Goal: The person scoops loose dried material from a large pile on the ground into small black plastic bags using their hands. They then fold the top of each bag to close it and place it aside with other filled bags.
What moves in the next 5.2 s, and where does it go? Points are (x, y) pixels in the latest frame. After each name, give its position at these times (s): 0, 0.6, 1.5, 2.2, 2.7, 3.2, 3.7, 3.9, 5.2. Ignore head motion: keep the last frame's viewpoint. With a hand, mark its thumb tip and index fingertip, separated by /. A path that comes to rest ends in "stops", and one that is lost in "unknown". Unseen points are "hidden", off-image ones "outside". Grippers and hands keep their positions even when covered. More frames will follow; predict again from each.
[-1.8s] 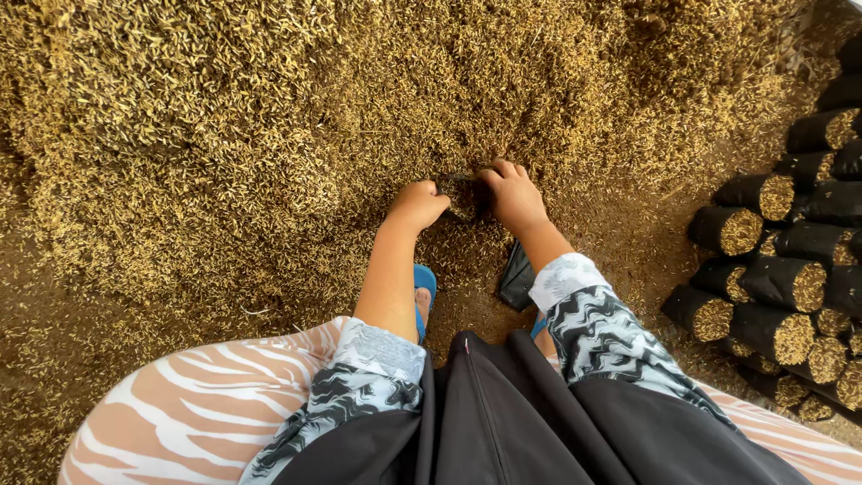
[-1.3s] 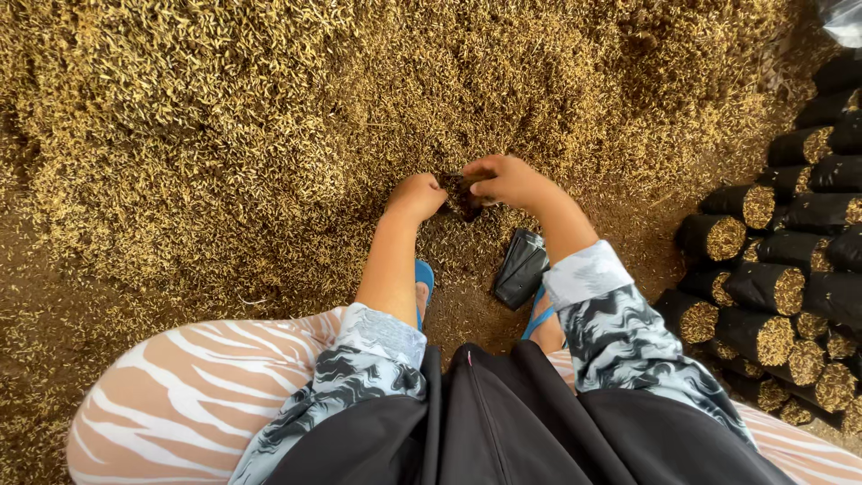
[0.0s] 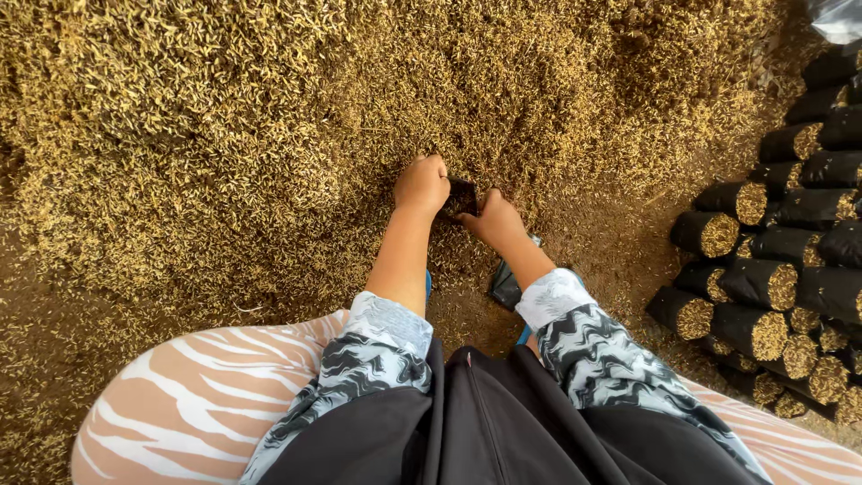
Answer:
left hand: (442, 181)/(443, 180) (439, 182)/(440, 183) (438, 177)/(436, 180) (442, 181)/(433, 184) (448, 198)/(425, 183) (448, 213)/(430, 227) (430, 218)/(427, 228) (437, 217)/(424, 228) (431, 200)/(426, 211)
right hand: (461, 219)/(486, 208) (465, 226)/(455, 198) (555, 152)/(567, 121) (459, 172)/(458, 141) (493, 155)/(488, 149) (477, 156)/(460, 162) (476, 167)/(480, 164) (498, 167)/(513, 151) (450, 230)/(448, 193)

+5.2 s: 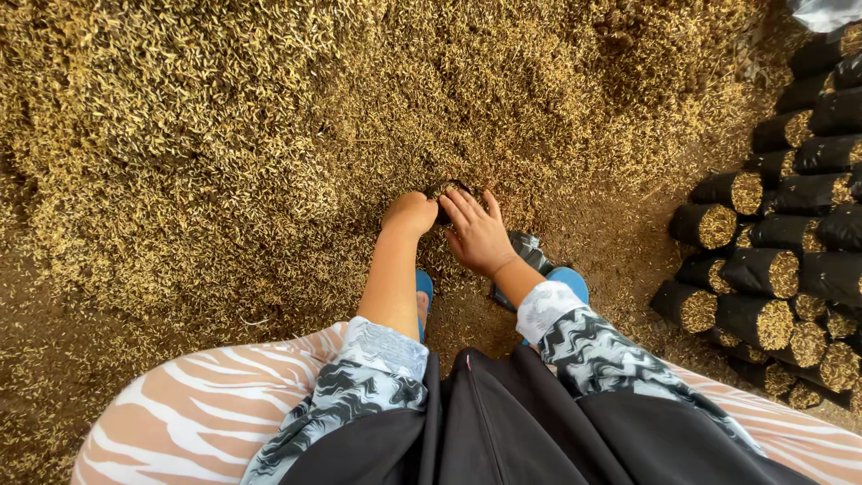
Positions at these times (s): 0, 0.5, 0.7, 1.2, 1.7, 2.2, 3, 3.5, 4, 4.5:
left hand: (429, 204)/(425, 214) (434, 211)/(423, 223) (434, 205)/(421, 214) (433, 208)/(421, 214) (430, 212)/(424, 216) (430, 203)/(424, 207) (442, 196)/(433, 187) stops
right hand: (448, 232)/(444, 195) (473, 208)/(450, 193) (504, 178)/(499, 167) (474, 208)/(474, 189) (484, 162)/(481, 164) (461, 215)/(451, 195) (459, 199)/(471, 193) (454, 193)/(464, 186) (509, 177)/(518, 166) (470, 185)/(450, 162)

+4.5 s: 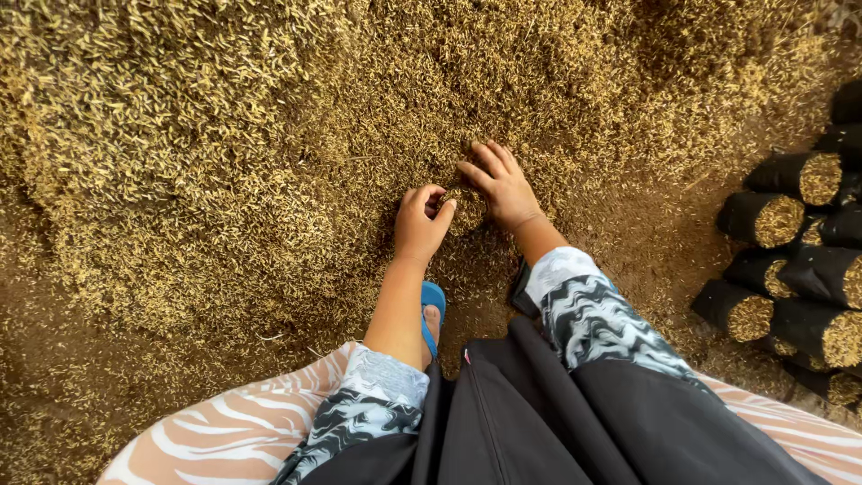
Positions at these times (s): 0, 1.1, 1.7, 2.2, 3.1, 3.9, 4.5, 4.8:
left hand: (453, 204)/(443, 196) (443, 203)/(436, 204) (443, 198)/(438, 201) (443, 202)/(440, 202) (446, 196)/(431, 202) (450, 217)/(441, 234) stops
right hand: (485, 186)/(462, 162) (485, 171)/(484, 170) (449, 253)/(454, 206) (469, 239)/(453, 210) (480, 204)/(491, 176) (519, 200)/(514, 187) (498, 188)/(495, 176) (485, 196)/(467, 185)

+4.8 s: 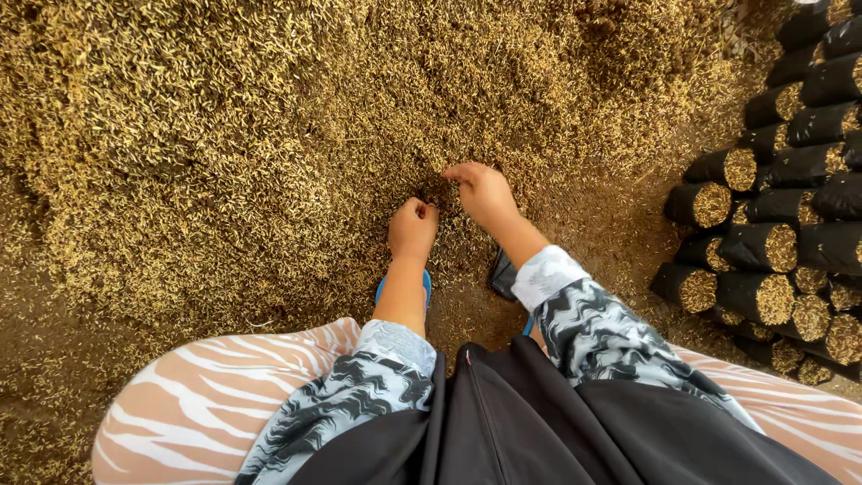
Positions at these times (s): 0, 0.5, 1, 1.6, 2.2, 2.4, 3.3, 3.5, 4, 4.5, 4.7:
small black plastic bag: (442, 197) (443, 206) (447, 200) (516, 150) (680, 225) (684, 226) hidden hidden hidden hidden hidden
small black plastic bag: hidden hidden hidden (527, 259) (527, 259) (527, 259) (527, 259) (527, 259) (524, 262) (526, 246) (525, 195)
left hand: (431, 208)/(427, 220) (431, 209)/(426, 218) (433, 208)/(427, 214) (504, 164)/(500, 165) (594, 172)/(592, 173) (592, 179)/(591, 178) (578, 178)/(576, 179) (561, 176)/(558, 177) (533, 248)/(531, 232) (528, 226)/(523, 220) (517, 182)/(515, 176)
right hand: (464, 180)/(447, 172) (448, 240)/(435, 199) (444, 220)/(447, 169) (513, 179)/(515, 131) (666, 241)/(693, 206) (673, 238)/(703, 206) (639, 209)/(670, 172) (647, 208)/(682, 179) (574, 162)/(570, 157) (570, 180)/(559, 169) (540, 192)/(545, 167)

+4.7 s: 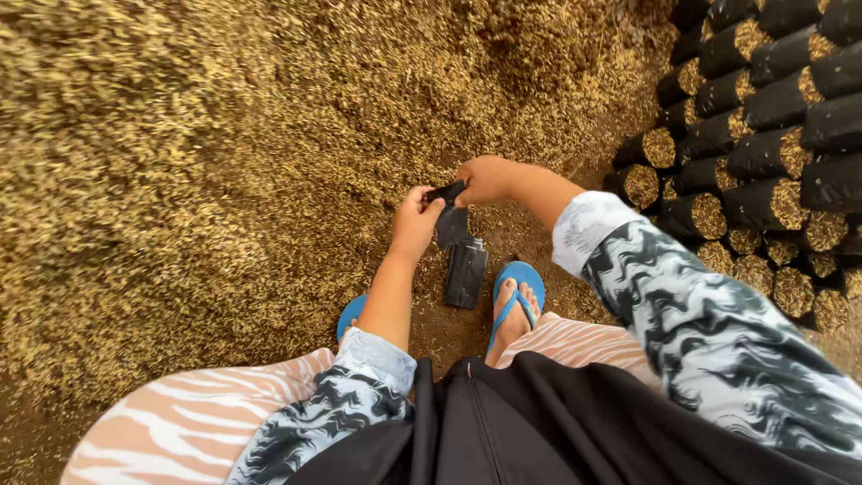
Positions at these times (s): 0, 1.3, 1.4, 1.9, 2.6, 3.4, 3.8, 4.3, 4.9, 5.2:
small black plastic bag: (448, 212) (371, 220) (374, 217) (387, 222) (381, 193) (382, 194) (381, 207) (408, 190) (398, 187) (392, 186)
flat black plastic bag: (454, 226) (433, 218) (454, 265) (449, 291) stops
left hand: (440, 201)/(437, 196) (350, 209)/(350, 200) (356, 206)/(359, 205) (377, 199)/(373, 208) (364, 194)/(361, 193) (357, 190)/(349, 200) (362, 206)/(342, 195) (391, 202)/(377, 191) (368, 188)/(365, 180) (364, 196)/(362, 188)
right hand: (460, 207)/(462, 182) (442, 205)/(446, 202) (463, 237)/(463, 236) (403, 211)/(404, 198) (407, 174)/(407, 174) (409, 176)/(413, 150) (402, 193)/(399, 182) (436, 185)/(430, 168) (415, 184)/(412, 173) (424, 165)/(414, 156)

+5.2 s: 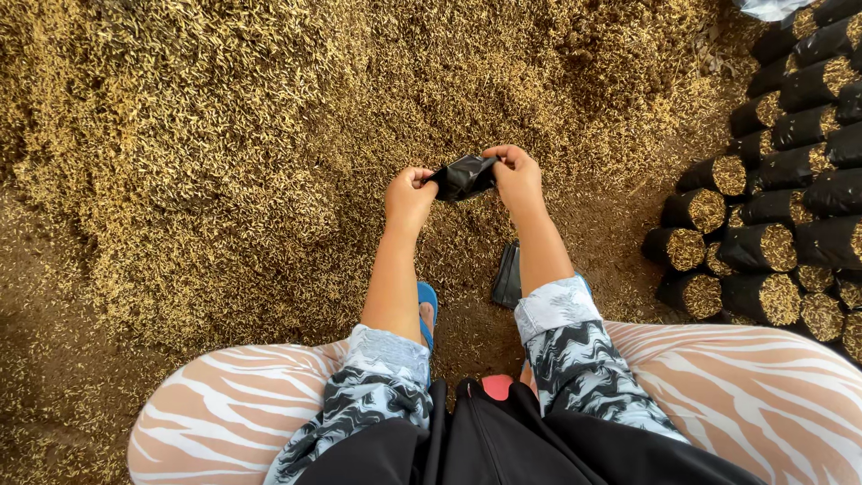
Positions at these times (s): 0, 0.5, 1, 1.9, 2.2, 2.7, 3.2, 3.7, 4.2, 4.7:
small black plastic bag: (462, 178) (438, 169) (435, 171) (446, 180) (445, 176) (454, 182) (461, 190) (465, 182) (442, 199) (437, 178)
left hand: (434, 185)/(432, 178) (416, 174)/(411, 168) (409, 172)/(405, 169) (419, 175)/(416, 176) (416, 173)/(411, 177) (425, 183)/(421, 183) (435, 187)/(437, 174) (430, 194)/(436, 183) (420, 187)/(416, 185) (409, 182)/(411, 173)
right hand: (494, 163)/(485, 153) (462, 160)/(478, 188) (456, 170)/(466, 186) (481, 173)/(476, 178) (482, 160)/(477, 177) (480, 155)/(471, 171) (473, 159)/(462, 173) (471, 169)/(463, 187) (449, 236)/(449, 229) (468, 189)/(462, 184)

